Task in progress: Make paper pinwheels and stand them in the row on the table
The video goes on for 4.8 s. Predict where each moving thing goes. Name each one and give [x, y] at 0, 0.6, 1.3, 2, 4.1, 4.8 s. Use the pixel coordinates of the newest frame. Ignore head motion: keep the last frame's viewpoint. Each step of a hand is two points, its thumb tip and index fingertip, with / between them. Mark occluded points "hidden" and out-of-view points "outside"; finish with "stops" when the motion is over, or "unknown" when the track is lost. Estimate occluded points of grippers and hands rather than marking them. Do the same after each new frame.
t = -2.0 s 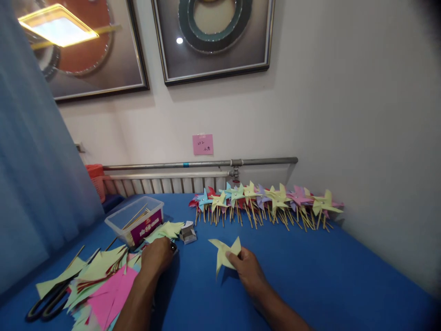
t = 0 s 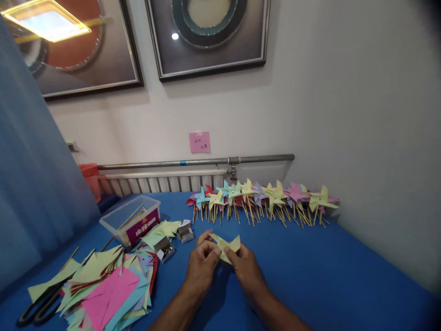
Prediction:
pale yellow paper pinwheel: [226, 246] [225, 251] [220, 255] [221, 253] [224, 251] [232, 241]
thin wooden stick: hidden hidden hidden hidden [182, 217] [217, 251]
left hand: [218, 248]/[219, 256] [217, 250]/[218, 255] [214, 249]/[214, 256] [223, 251]/[217, 253] [179, 221]/[182, 222] [214, 251]/[212, 263]
right hand: [223, 244]/[221, 244] [220, 247]/[219, 245] [219, 250]/[217, 253] [219, 250]/[221, 251] [222, 248]/[223, 246] [230, 239]/[234, 238]

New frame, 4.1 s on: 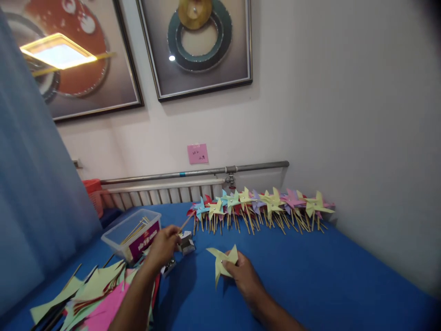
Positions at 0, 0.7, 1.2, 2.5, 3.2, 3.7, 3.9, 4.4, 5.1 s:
pale yellow paper pinwheel: [223, 261] [228, 250] [229, 251] [228, 250] [229, 250] stops
thin wooden stick: [181, 228] [216, 262] [217, 262] [216, 262] [218, 264] [219, 265] [219, 264] [220, 264] [222, 269]
left hand: [179, 233]/[182, 233] [214, 262]/[212, 275] [214, 263]/[213, 275] [214, 263]/[212, 276] [216, 264]/[215, 278] [217, 264]/[216, 278] [217, 264]/[217, 277] [217, 264]/[217, 278] [220, 272]/[219, 280]
right hand: [221, 259]/[223, 257] [228, 248]/[233, 248] [229, 249]/[233, 248] [229, 248]/[231, 247] [229, 247]/[232, 246] [230, 247]/[234, 246] [229, 246]/[232, 245] [230, 247]/[234, 246] [234, 246]/[236, 244]

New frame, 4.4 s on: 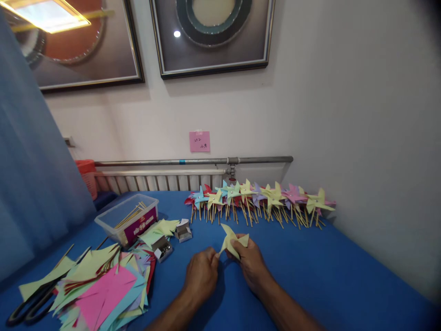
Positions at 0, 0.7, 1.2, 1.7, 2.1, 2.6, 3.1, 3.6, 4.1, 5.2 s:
pale yellow paper pinwheel: [232, 240] [234, 239] [213, 223] [212, 222] [209, 220] [245, 205] [297, 191] stops
thin wooden stick: [219, 254] [221, 259] [211, 254] [213, 251] [213, 251] [249, 229] [301, 210] [303, 210] hidden hidden
bright pink paper square: [107, 294] [107, 294] [107, 294] [107, 294] [107, 294] [107, 294] [107, 294] [107, 294] [107, 294] [102, 262]
left hand: [216, 254]/[215, 267] [218, 261]/[217, 268] [215, 248]/[210, 255] [217, 247]/[213, 254] [216, 244]/[211, 253] [216, 249]/[212, 256] [217, 255]/[215, 263] [218, 258]/[216, 266] [216, 263]/[216, 267] [92, 275]/[98, 274]
right hand: [230, 237]/[234, 236] [234, 236]/[235, 235] [230, 236]/[231, 239] [216, 260]/[216, 267] [215, 260]/[215, 267] [244, 239]/[242, 246] [296, 216]/[292, 222] [295, 226]/[292, 229] [217, 263]/[216, 270] [217, 263]/[219, 273]

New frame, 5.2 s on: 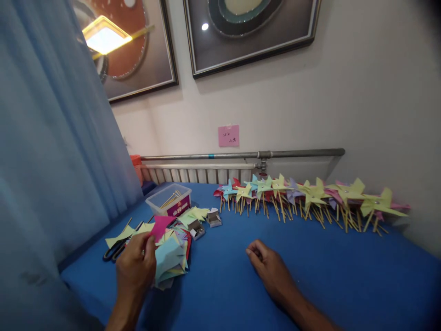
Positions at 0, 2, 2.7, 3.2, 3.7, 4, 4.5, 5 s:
bright pink paper square: [161, 227] [256, 246] [253, 245] [251, 246] [249, 247] [250, 247] [241, 239] [246, 244]
left hand: [153, 236]/[155, 238] [245, 237]/[250, 243] [251, 238]/[245, 244] [252, 242]/[244, 244] [249, 244]/[241, 244] [248, 244]/[242, 245] [241, 234]/[232, 237] [247, 240]/[238, 242]
right hand: [247, 249]/[249, 258] [254, 235]/[249, 240] [252, 239]/[251, 243] [250, 242]/[248, 242] [249, 240]/[247, 239] [259, 231]/[259, 240] [255, 242]/[247, 237] [251, 241]/[250, 247]

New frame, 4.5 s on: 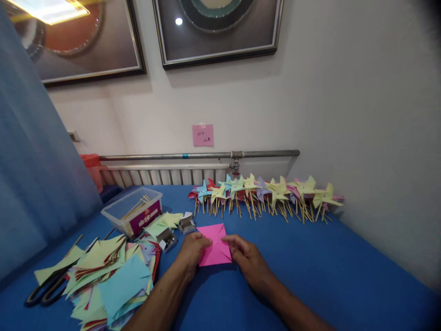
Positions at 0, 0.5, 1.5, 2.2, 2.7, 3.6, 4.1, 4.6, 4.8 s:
bright pink paper square: [214, 245] [219, 249] [222, 252] stops
left hand: [214, 240]/[205, 243] [220, 244]/[212, 248] [226, 245]/[218, 249] [225, 246]/[216, 249] [224, 248]/[220, 251] stops
right hand: [228, 246]/[220, 241] [224, 246]/[224, 252] [223, 244]/[223, 239] [225, 245]/[224, 234] [225, 245]/[225, 230] [224, 240]/[225, 245] [226, 239]/[228, 243] [226, 237]/[225, 239] [225, 240]/[224, 241]

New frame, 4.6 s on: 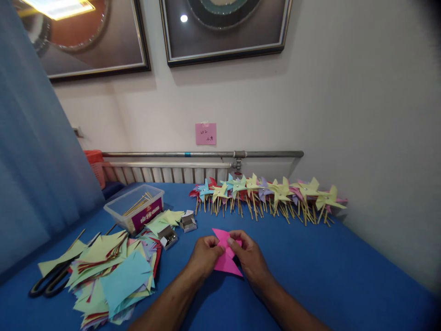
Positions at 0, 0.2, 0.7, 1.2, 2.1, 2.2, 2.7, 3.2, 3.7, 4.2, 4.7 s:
bright pink paper square: [226, 252] [225, 252] [225, 252] [226, 253] [228, 251] [228, 251] [231, 249] [237, 248] [235, 247] [232, 246] [229, 247]
left hand: [228, 246]/[220, 250] [226, 248]/[221, 251] [224, 249]/[220, 250] [227, 243]/[220, 250] [227, 243]/[221, 249] [228, 243]/[222, 249] [229, 241]/[226, 244] [225, 257]/[237, 257] [227, 248]/[230, 249] [223, 245]/[226, 251] [220, 246]/[222, 250]

